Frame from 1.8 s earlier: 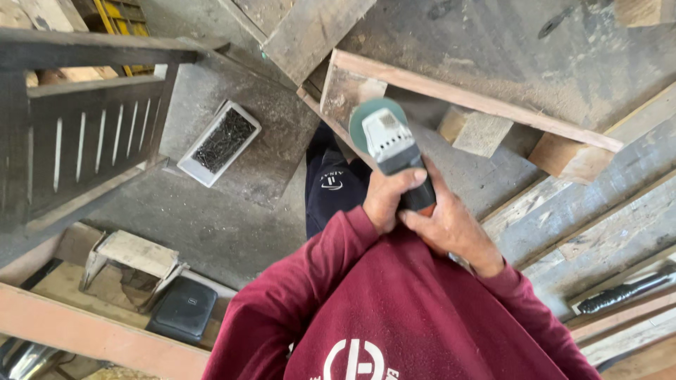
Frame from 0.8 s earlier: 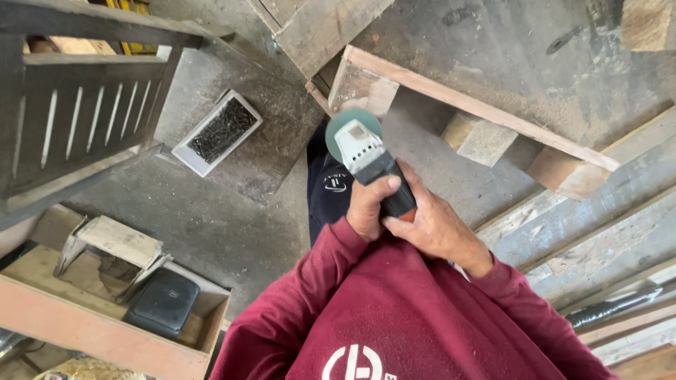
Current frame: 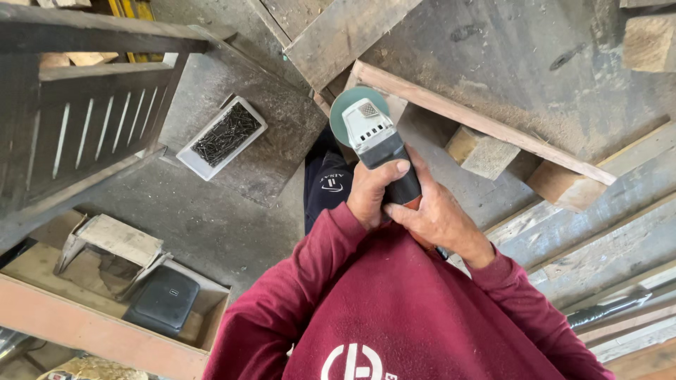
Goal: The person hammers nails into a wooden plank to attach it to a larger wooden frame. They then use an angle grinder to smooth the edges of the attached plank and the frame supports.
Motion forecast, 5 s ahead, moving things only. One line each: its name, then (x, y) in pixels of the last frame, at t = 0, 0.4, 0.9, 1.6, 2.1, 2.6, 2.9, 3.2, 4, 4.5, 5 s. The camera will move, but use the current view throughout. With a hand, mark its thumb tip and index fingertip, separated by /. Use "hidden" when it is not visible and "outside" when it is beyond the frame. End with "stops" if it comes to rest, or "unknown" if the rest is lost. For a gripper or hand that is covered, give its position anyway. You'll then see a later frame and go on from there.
angle grinder with green disc: (381, 151) (384, 157) (396, 161) (390, 155) (408, 168) (396, 165) (412, 175) (399, 171) (387, 173) (399, 168) (398, 178)
left hand: (399, 174)/(403, 159) (402, 176)/(406, 160) (414, 176)/(418, 159) (408, 172)/(412, 155) (426, 184)/(429, 169) (413, 182)/(416, 166) (428, 192)/(433, 177) (416, 186)/(420, 169) (402, 188)/(409, 173) (414, 187)/(417, 171) (416, 186)/(418, 169)
right hand: (391, 217)/(406, 150) (392, 217)/(412, 150) (399, 219)/(421, 154) (397, 214)/(420, 147) (407, 222)/(433, 161) (400, 221)/(423, 158) (409, 227)/(436, 168) (399, 224)/(424, 163) (391, 223)/(412, 164) (399, 225)/(425, 167) (399, 223)/(420, 162)

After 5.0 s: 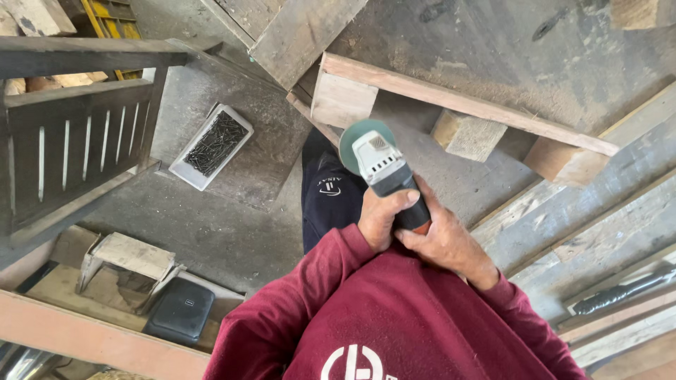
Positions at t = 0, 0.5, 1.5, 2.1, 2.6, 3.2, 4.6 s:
angle grinder with green disc: (392, 182) (379, 161) (397, 162) (530, 209) (606, 240) (536, 256) (421, 295)
wooden plank with three blocks: (471, 111) (471, 111) (471, 111) (471, 111) (520, 64) (506, 88) (535, 133)
left hand: (409, 189)/(412, 171) (398, 181)/(402, 166) (413, 180)/(415, 163) (537, 237)/(528, 210) (496, 136)/(570, 58) (558, 99)/(548, 79) (428, 216)/(459, 229)
right hand: (398, 228)/(414, 163) (390, 222)/(405, 155) (402, 225)/(428, 155) (498, 232)/(529, 204) (572, 249)/(596, 231) (517, 257)/(526, 247) (427, 301)/(415, 282)

